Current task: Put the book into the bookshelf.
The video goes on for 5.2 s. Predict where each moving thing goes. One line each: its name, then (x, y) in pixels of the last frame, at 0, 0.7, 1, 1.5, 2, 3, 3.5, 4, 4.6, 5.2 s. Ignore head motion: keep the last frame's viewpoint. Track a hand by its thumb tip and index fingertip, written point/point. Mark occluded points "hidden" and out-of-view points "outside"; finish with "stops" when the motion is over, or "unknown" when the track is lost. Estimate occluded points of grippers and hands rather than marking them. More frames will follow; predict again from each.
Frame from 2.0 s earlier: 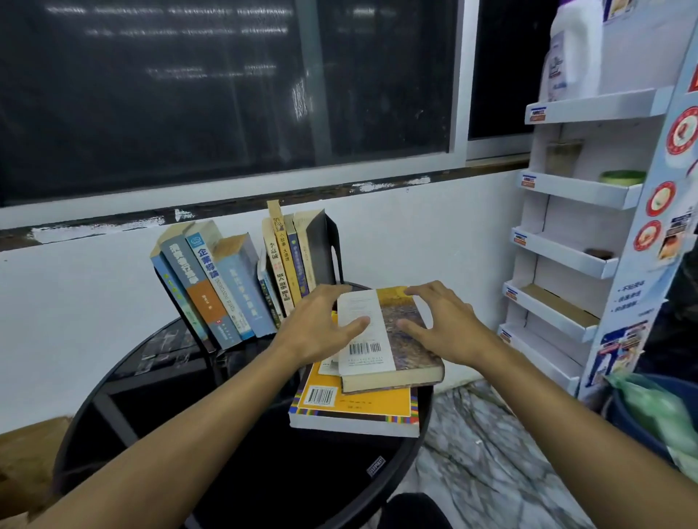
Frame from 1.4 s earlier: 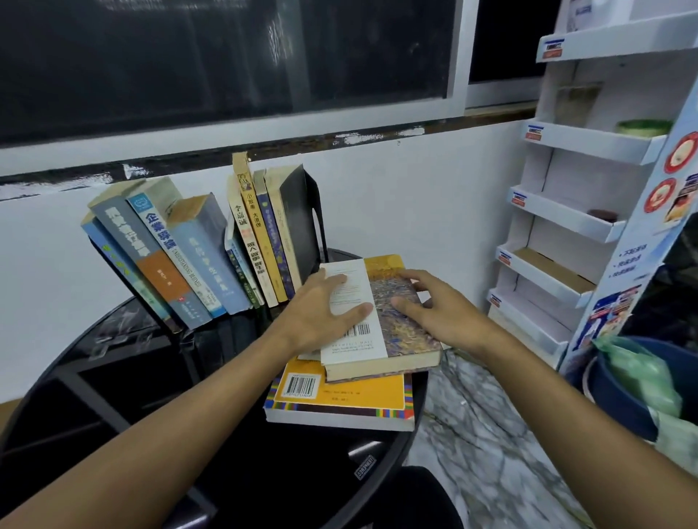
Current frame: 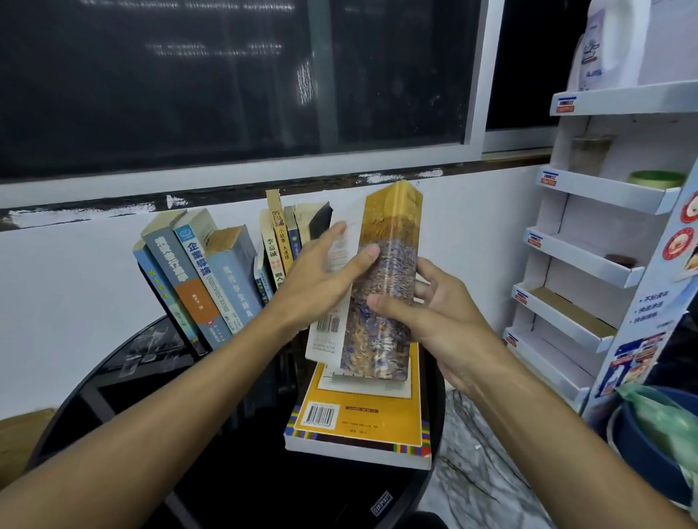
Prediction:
thick book with yellow and mottled purple cover: (373, 281) (322, 236) (305, 233) (316, 215) (315, 216) (316, 251) (314, 248) (314, 254) (302, 266) (302, 266)
left hand: (377, 243)/(345, 218) (343, 207)/(316, 156) (321, 208)/(308, 142) (335, 196)/(327, 133) (326, 220)/(324, 156) (321, 249)/(308, 221) (327, 250)/(306, 229) (338, 241)/(332, 196) (341, 303)/(328, 248) (343, 351)/(324, 305)
right hand: (370, 303)/(381, 260) (312, 301)/(339, 211) (318, 294)/(327, 218) (315, 271)/(331, 205) (316, 267)/(327, 211) (321, 289)/(332, 238) (318, 283)/(321, 242) (333, 274)/(343, 234) (357, 283)/(365, 236) (379, 341)/(388, 303)

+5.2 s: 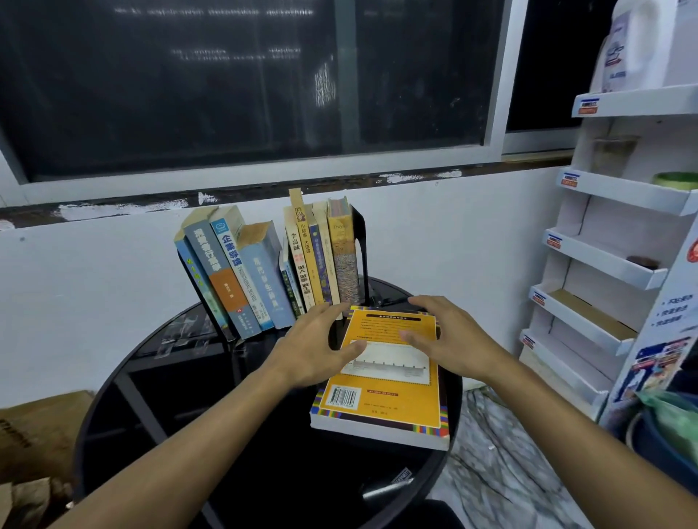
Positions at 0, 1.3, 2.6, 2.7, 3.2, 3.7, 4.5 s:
orange-yellow book with black spine and striped border: (384, 371) (376, 366) (389, 303) (390, 292) (393, 190) (371, 192) (368, 169)
left hand: (366, 339)/(348, 296) (369, 356)/(344, 321) (379, 247)/(369, 231) (386, 218)/(381, 220) (393, 83)/(406, 115) (378, 142)/(375, 87) (384, 114)/(377, 63)
right hand: (401, 331)/(409, 296) (410, 327)/(409, 309) (392, 292)/(402, 233) (391, 281)/(406, 218) (377, 203)/(406, 128) (355, 225)/(370, 159) (359, 204)/(372, 144)

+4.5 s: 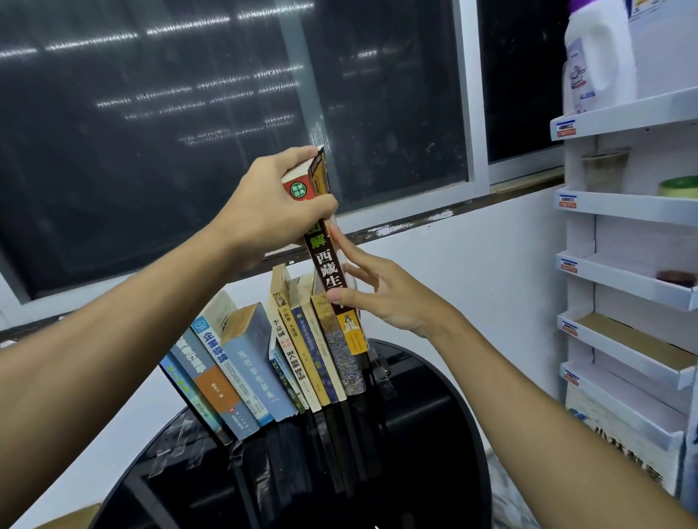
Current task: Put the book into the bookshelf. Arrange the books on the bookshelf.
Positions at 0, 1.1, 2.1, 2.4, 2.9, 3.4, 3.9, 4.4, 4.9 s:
orange-yellow book with black spine and striped border: (325, 257) (333, 285) (342, 309) (344, 311) (349, 318) (350, 323) (350, 323) (346, 319) (346, 319)
left hand: (332, 199)/(319, 150) (334, 247)/(322, 201) (350, 281)/(333, 228) (349, 280)/(334, 253) (356, 291)/(344, 265) (353, 295)/(346, 264) (358, 293)/(344, 277) (338, 288)/(323, 245) (320, 318)/(304, 258)
right hand: (327, 291)/(333, 224) (334, 311)/(334, 260) (341, 335)/(366, 264) (346, 338)/(358, 285) (349, 335)/(355, 288) (353, 335)/(354, 292) (353, 336)/(354, 293) (346, 329)/(357, 276) (338, 340)/(343, 273)

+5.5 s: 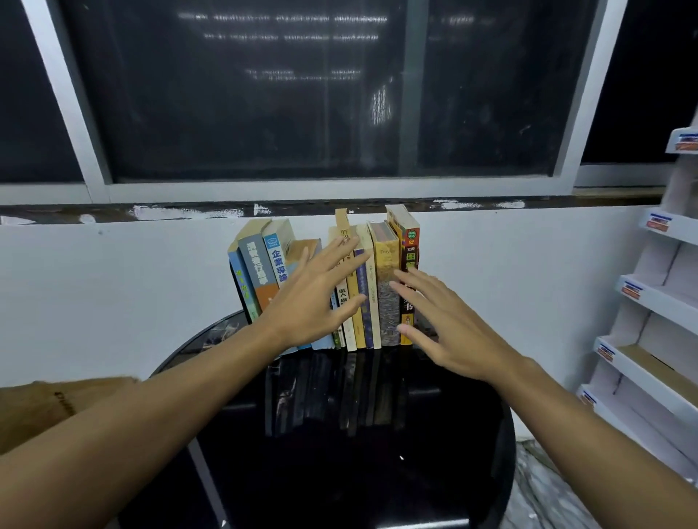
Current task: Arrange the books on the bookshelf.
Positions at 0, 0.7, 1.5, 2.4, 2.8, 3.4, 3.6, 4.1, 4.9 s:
left hand: (366, 294)/(368, 247) (365, 307)/(376, 239) (364, 304)/(373, 240) (350, 283)/(349, 225) (345, 286)/(344, 223) (345, 289)/(345, 225) (343, 288)/(347, 224) (320, 287)/(321, 224) (307, 274)/(310, 243)
right hand: (398, 326)/(392, 278) (374, 322)/(390, 259) (371, 323)/(387, 262) (354, 339)/(353, 290) (344, 334)/(343, 289) (344, 333)/(344, 288) (344, 334)/(346, 286) (323, 335)/(337, 281) (322, 318)/(319, 286)

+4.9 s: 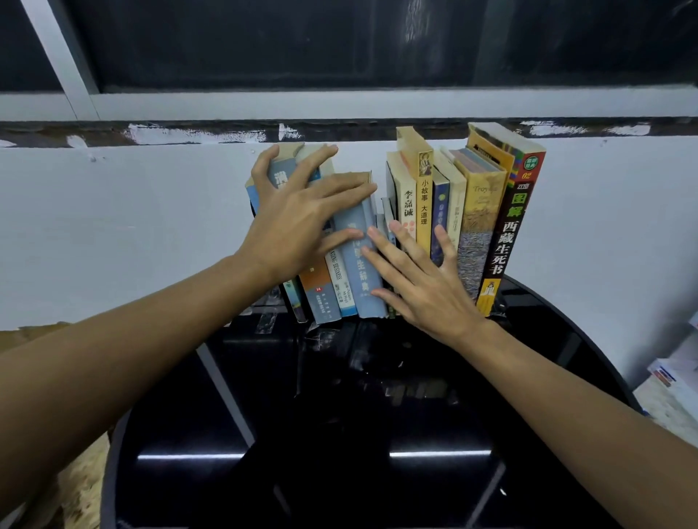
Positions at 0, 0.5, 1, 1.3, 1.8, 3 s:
left hand: (360, 221)/(365, 175) (367, 216)/(367, 171) (361, 222)/(362, 178) (331, 207)/(332, 148) (299, 210)/(294, 138) (303, 214)/(289, 151)
right hand: (376, 281)/(374, 237) (374, 277)/(377, 233) (372, 289)/(377, 236) (345, 316)/(339, 259) (293, 298)/(309, 229) (292, 294)/(314, 228)

